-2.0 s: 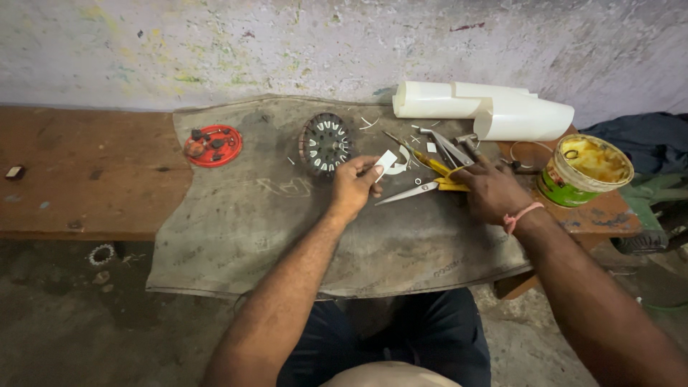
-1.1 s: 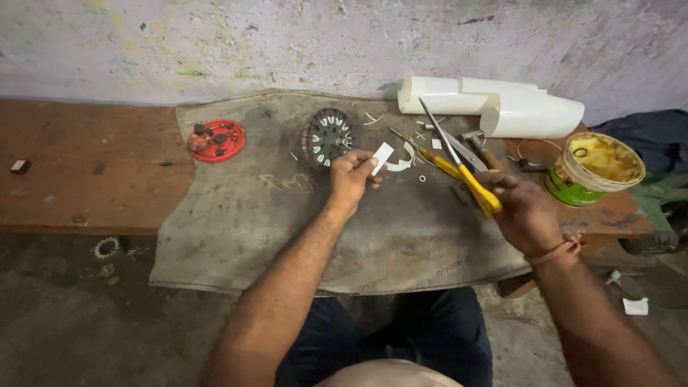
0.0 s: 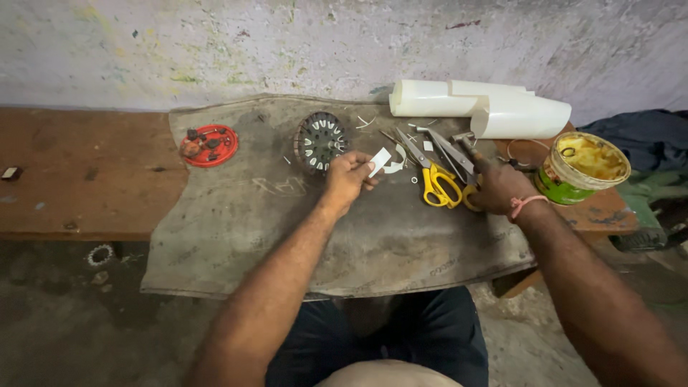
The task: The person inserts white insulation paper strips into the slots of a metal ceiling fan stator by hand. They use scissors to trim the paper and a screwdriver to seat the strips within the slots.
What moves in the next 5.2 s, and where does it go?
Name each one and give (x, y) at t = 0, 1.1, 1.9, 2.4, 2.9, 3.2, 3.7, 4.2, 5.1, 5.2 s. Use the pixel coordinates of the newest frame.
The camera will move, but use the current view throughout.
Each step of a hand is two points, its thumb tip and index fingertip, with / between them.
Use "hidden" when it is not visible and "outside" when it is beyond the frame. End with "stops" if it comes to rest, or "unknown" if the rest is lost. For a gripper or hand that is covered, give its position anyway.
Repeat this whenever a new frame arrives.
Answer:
white insulation paper strip: (378, 161) (381, 106) (386, 101) (390, 101) (388, 103) (390, 103) (389, 122) (393, 162) (374, 188) (373, 189)
large yellow-handled shears: (469, 172) (412, 179) (416, 173) (419, 175) (420, 177) (420, 179) (457, 167) (478, 168) (466, 175) (466, 175)
left hand: (372, 164)/(375, 160) (373, 104)/(373, 107) (379, 97)/(378, 102) (382, 97)/(381, 101) (385, 96)/(384, 98) (383, 98)/(379, 99) (384, 118)/(384, 119) (394, 153)/(395, 151) (368, 186)/(369, 152) (367, 188)/(368, 150)
right hand: (473, 194)/(475, 161) (425, 218)/(414, 183) (424, 214)/(414, 182) (425, 214)/(415, 183) (428, 215)/(417, 183) (429, 218)/(417, 187) (453, 194)/(452, 172) (477, 186)/(481, 179) (382, 187)/(373, 180) (380, 188)/(374, 182)

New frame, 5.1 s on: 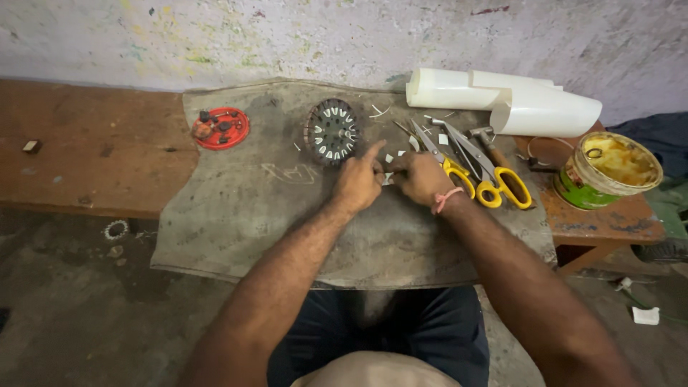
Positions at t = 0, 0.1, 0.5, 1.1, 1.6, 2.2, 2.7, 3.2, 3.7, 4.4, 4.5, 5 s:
smaller yellow-handled scissors: (442, 159) (442, 159) (442, 159) (442, 159) (442, 159) (442, 159) (442, 159) (433, 147) (450, 129) (460, 184) (456, 185) (448, 186)
left hand: (382, 176)/(384, 140) (381, 178)/(383, 139) (380, 177)/(381, 143) (380, 176)/(384, 162) (381, 177)/(383, 166) (379, 178)/(386, 162) (374, 182)/(383, 164) (374, 187)/(381, 172) (382, 185)/(379, 170) (387, 172)/(374, 144) (387, 170)/(376, 142) (387, 194)/(380, 146)
right hand: (396, 178)/(387, 170) (393, 178)/(388, 172) (393, 182)/(390, 173) (395, 177)/(391, 175) (395, 178)/(391, 177) (396, 180)/(390, 177) (403, 184)/(389, 174) (419, 173)/(416, 160) (444, 136)/(446, 117) (414, 179)/(420, 171) (410, 179)/(415, 173) (402, 181)/(407, 172)

